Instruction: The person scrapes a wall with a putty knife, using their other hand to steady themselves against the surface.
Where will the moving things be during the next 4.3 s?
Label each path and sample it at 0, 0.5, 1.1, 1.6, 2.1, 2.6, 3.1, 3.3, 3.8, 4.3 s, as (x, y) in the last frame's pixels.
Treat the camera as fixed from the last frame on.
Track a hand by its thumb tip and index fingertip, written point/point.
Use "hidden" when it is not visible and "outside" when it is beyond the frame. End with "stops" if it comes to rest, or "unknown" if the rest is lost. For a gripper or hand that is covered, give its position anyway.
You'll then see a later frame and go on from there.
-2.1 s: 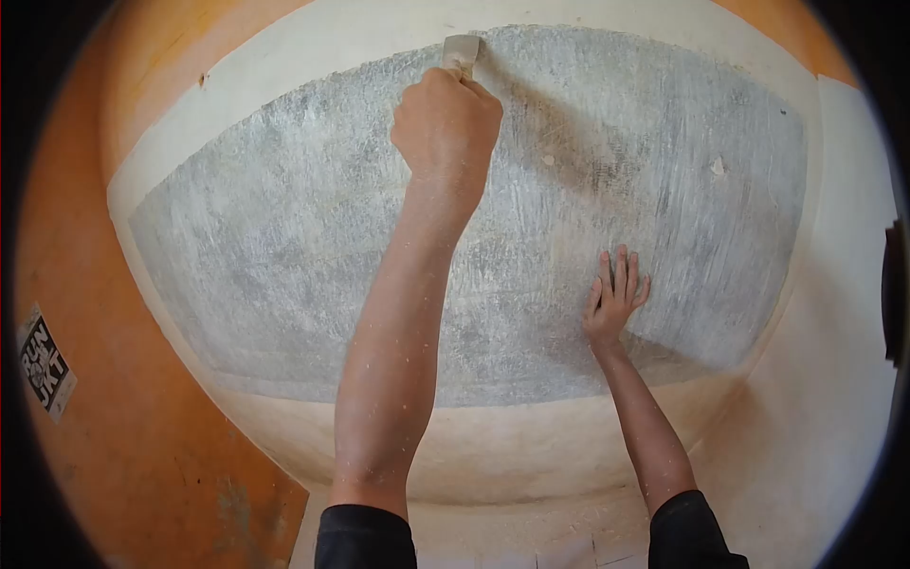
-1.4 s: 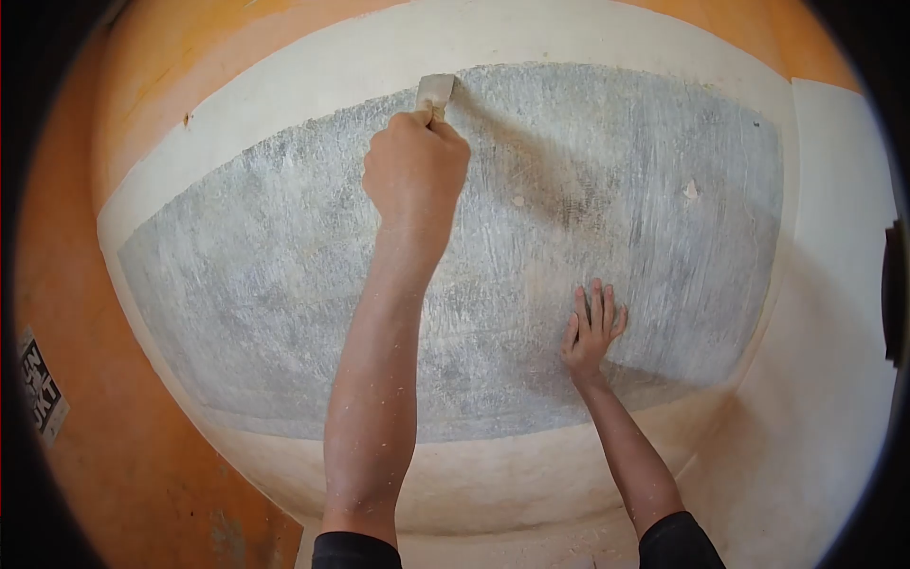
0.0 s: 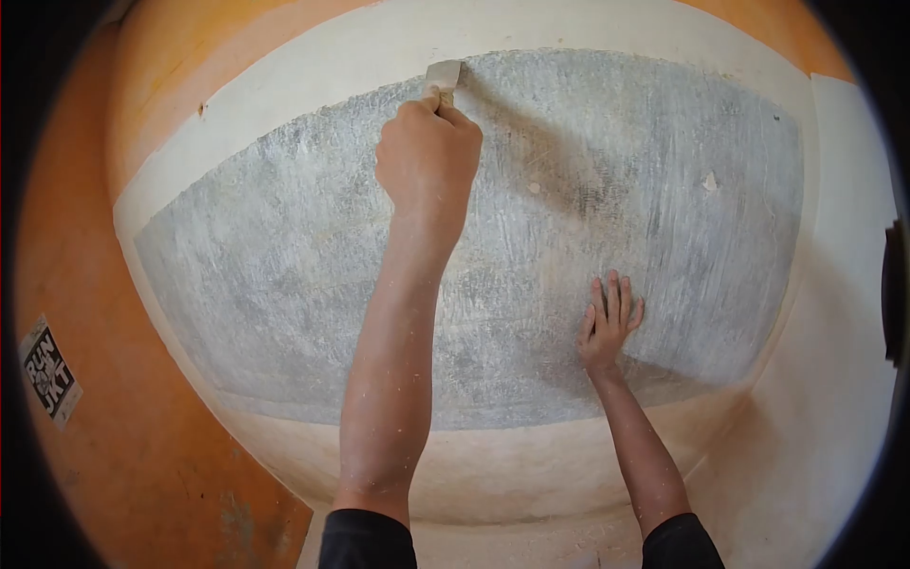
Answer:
metal putty knife: (441, 87) (427, 95) (412, 97) (410, 100) (420, 101) (446, 87) (485, 83) (495, 77) (408, 148) (398, 101)
left hand: (445, 111)/(433, 107) (427, 126)/(420, 127) (418, 112)/(414, 113) (415, 119)/(408, 111) (424, 129)/(415, 117) (462, 114)/(457, 119) (505, 114)/(498, 123) (516, 107)/(506, 120) (400, 171)/(393, 152) (397, 113)/(384, 112)

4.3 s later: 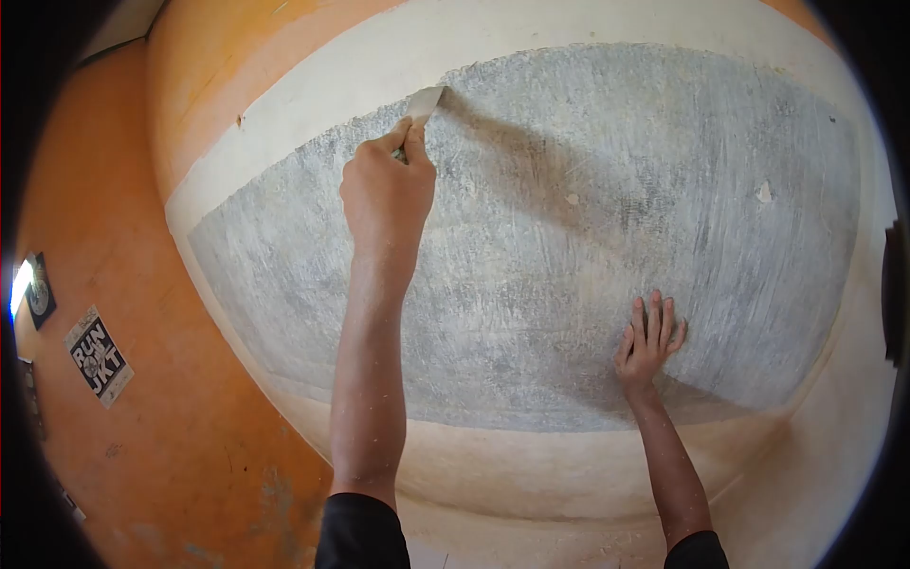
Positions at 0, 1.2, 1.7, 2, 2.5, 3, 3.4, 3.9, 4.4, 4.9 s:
metal putty knife: (417, 118) (424, 113) (425, 107) (432, 121) (426, 107) (407, 121) (403, 117) (407, 121) (417, 122) (480, 335)
left hand: (414, 132)/(405, 128) (430, 132)/(416, 131) (426, 121)/(419, 120) (433, 134)/(426, 135) (431, 122)/(417, 121) (408, 136)/(400, 135) (412, 130)/(407, 128) (417, 141)/(414, 136) (420, 145)/(419, 146) (486, 366)/(473, 340)

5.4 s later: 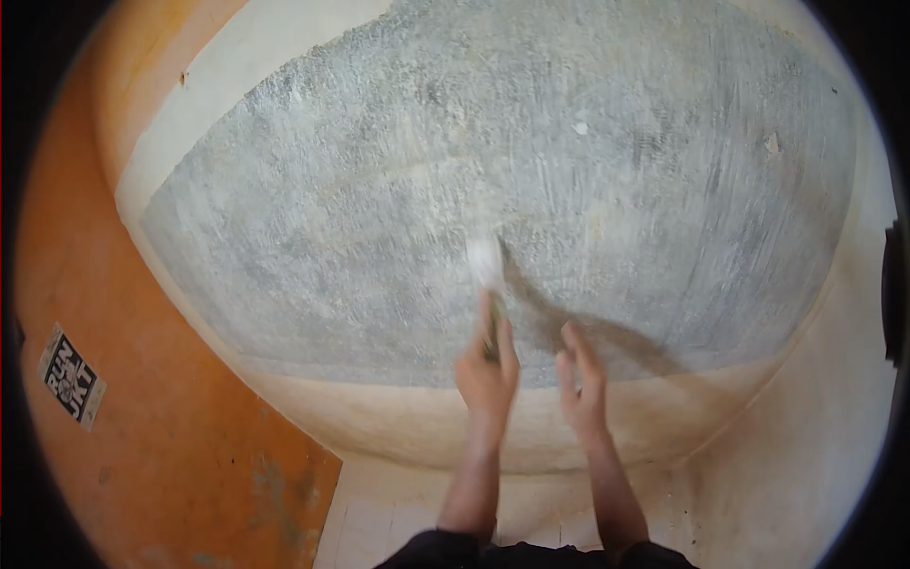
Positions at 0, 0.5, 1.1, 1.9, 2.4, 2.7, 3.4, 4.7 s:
metal putty knife: (488, 284) (468, 310) (601, 80) outside (462, 34) (464, 15) (448, 0) (453, 14)
left hand: (501, 326)/(481, 299) (436, 333)/(451, 312) (385, 349)/(390, 338) (359, 340)/(365, 328) (298, 236)/(299, 212) (307, 246)/(305, 215) stops
right hand: (559, 362)/(567, 328) (454, 336)/(459, 318) (617, 115)/(607, 79) (428, 8)/outside (464, 82)/(477, 59) (466, 52)/(483, 39) (447, 15)/(471, 12) (446, 37)/(468, 24)

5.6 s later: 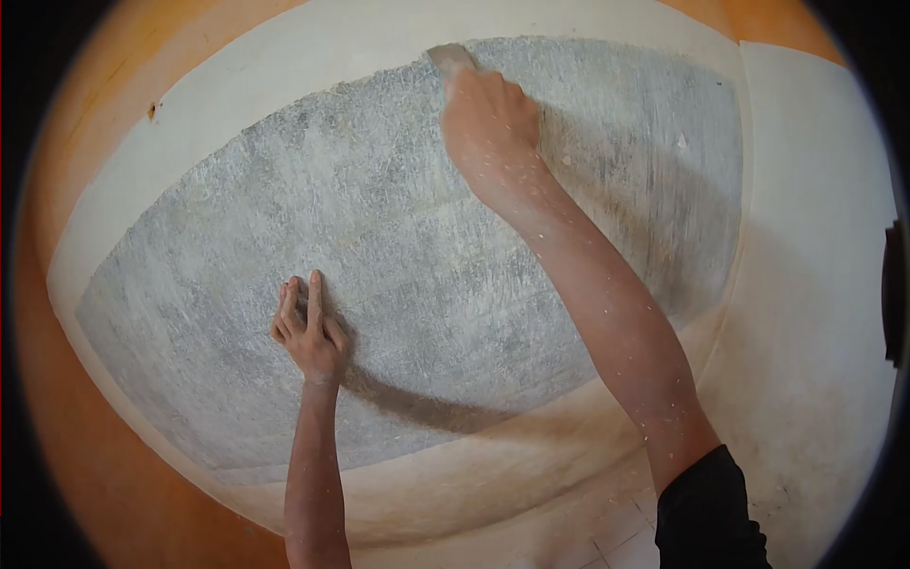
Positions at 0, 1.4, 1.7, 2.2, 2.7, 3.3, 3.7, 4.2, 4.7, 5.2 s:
metal putty knife: (458, 64) (425, 79) (430, 80) (431, 79) (424, 103) (427, 107) (464, 111) (541, 67) (576, 60) (578, 58)
left hand: (315, 318)/(315, 276) (318, 321)/(316, 284) (320, 322)/(317, 289) (320, 322)/(316, 286) (320, 322)/(318, 288) (320, 327)/(318, 289) (323, 326)/(321, 294) (320, 326)/(320, 291) (325, 329)/(324, 293) (328, 336)/(325, 299)
right hand: (466, 101)/(466, 100) (424, 107)/(440, 120) (430, 102)/(446, 102) (432, 95)/(446, 91) (424, 120)/(436, 115) (420, 127)/(434, 121) (465, 128)/(469, 117) (540, 84)/(543, 74) (574, 75)/(570, 68) (582, 71)/(581, 67)

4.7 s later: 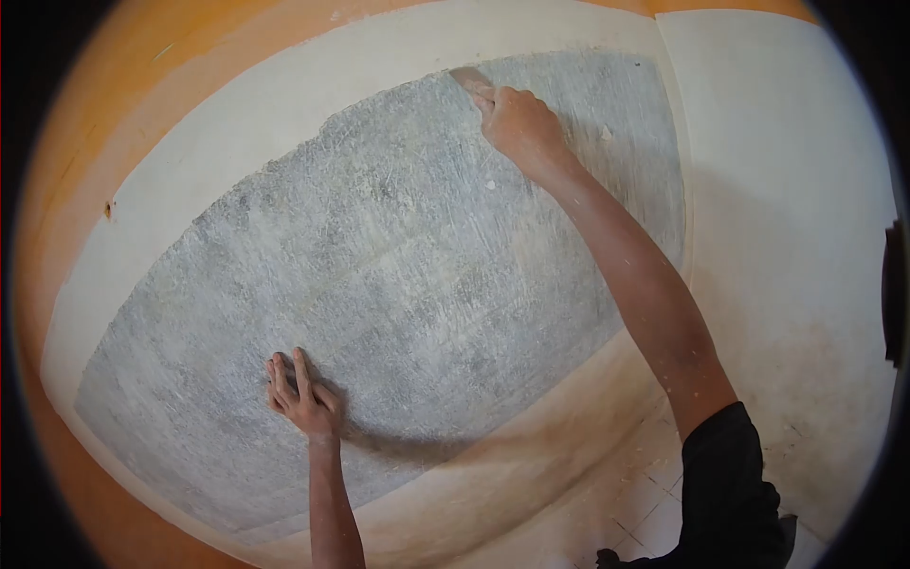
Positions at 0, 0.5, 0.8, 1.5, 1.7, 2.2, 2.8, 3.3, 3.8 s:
metal putty knife: (481, 88) (483, 85) (476, 82) (452, 95) (450, 101) (461, 99) (468, 86) (454, 88) (433, 106)
left hand: (305, 384)/(296, 354) (310, 391)/(299, 358) (313, 390)/(302, 357) (315, 396)/(305, 364) (319, 398)/(309, 366) (319, 401)/(310, 370) (323, 402)/(316, 371) stops
right hand: (480, 105)/(477, 97) (487, 98)/(488, 92) (479, 92)/(481, 83) (451, 112)/(460, 107) (452, 108)/(467, 113) (459, 102)/(467, 96) (474, 95)/(480, 94) (460, 106)/(465, 105) (435, 124)/(447, 121)

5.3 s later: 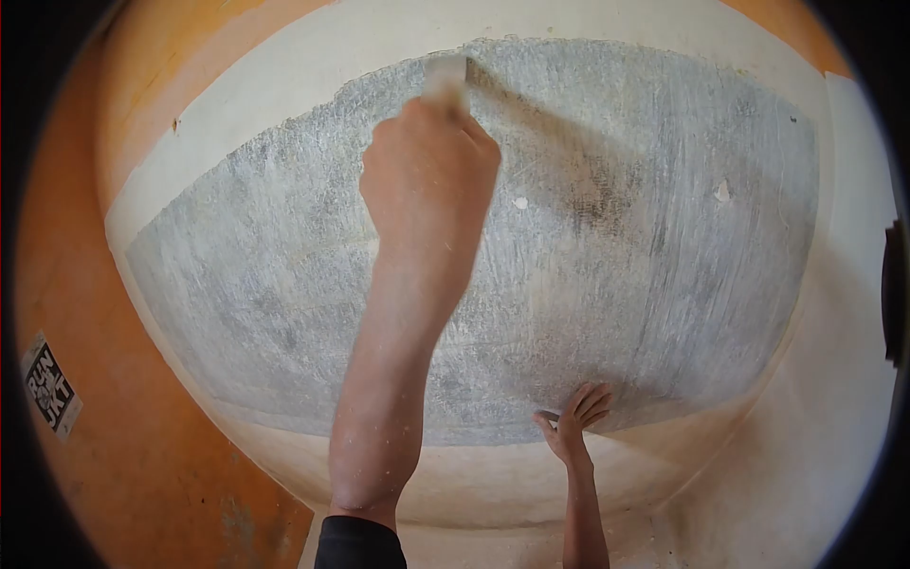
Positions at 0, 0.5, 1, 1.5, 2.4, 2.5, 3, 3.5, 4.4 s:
metal putty knife: (448, 85) (455, 82) (446, 76) (419, 88) (381, 94) (382, 99) (360, 116) (343, 117) (379, 121)
left hand: (460, 114)/(443, 110) (469, 109)/(462, 102) (472, 115)/(466, 119) (443, 124)/(434, 116) (393, 120)/(392, 113) (386, 136)/(382, 126) (358, 141)/(358, 128) (355, 140)/(353, 128) (383, 147)/(385, 145)
right hand: (531, 417)/(589, 386) (559, 431)/(591, 391) (563, 433)/(591, 396) (564, 438)/(592, 402) (564, 439)/(590, 403) stops

